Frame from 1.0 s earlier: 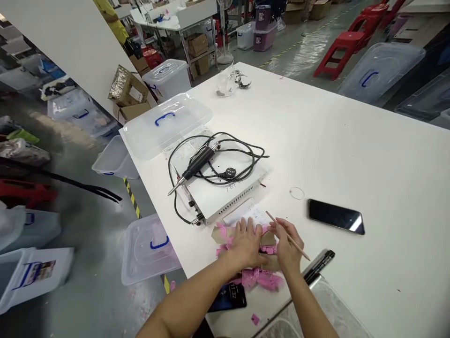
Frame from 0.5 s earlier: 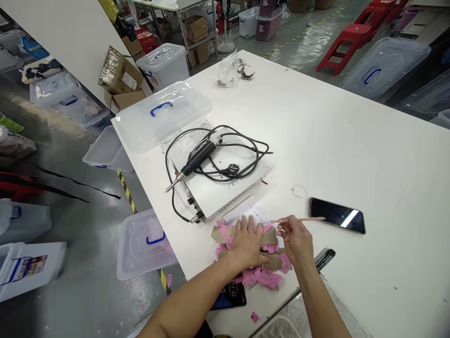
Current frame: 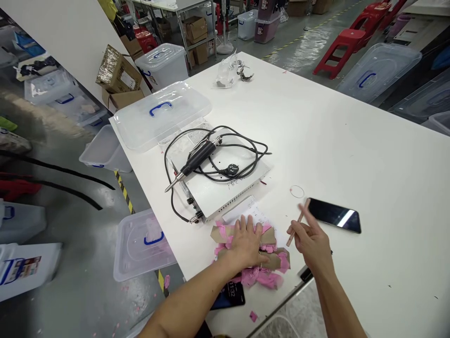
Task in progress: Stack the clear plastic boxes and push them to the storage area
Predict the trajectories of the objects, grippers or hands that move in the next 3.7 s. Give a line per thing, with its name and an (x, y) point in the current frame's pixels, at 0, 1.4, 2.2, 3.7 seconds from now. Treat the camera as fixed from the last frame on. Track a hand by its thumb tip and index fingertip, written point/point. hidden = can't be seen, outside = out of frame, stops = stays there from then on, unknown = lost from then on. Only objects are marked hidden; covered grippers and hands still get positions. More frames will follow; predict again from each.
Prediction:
wooden pencil: (298, 222) (270, 227) (277, 233) (288, 242)
right hand: (292, 219)/(298, 206) (264, 219)/(263, 219) (272, 226)/(270, 226) (284, 234)/(282, 234)

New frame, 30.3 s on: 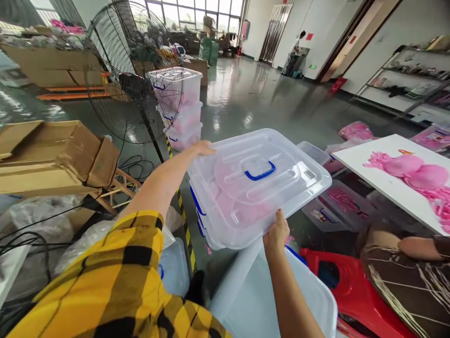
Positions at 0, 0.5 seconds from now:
clear plastic box lid with blue handle: (257, 183) (234, 179)
right hand: (277, 208)/(275, 210) (267, 209)/(262, 213)

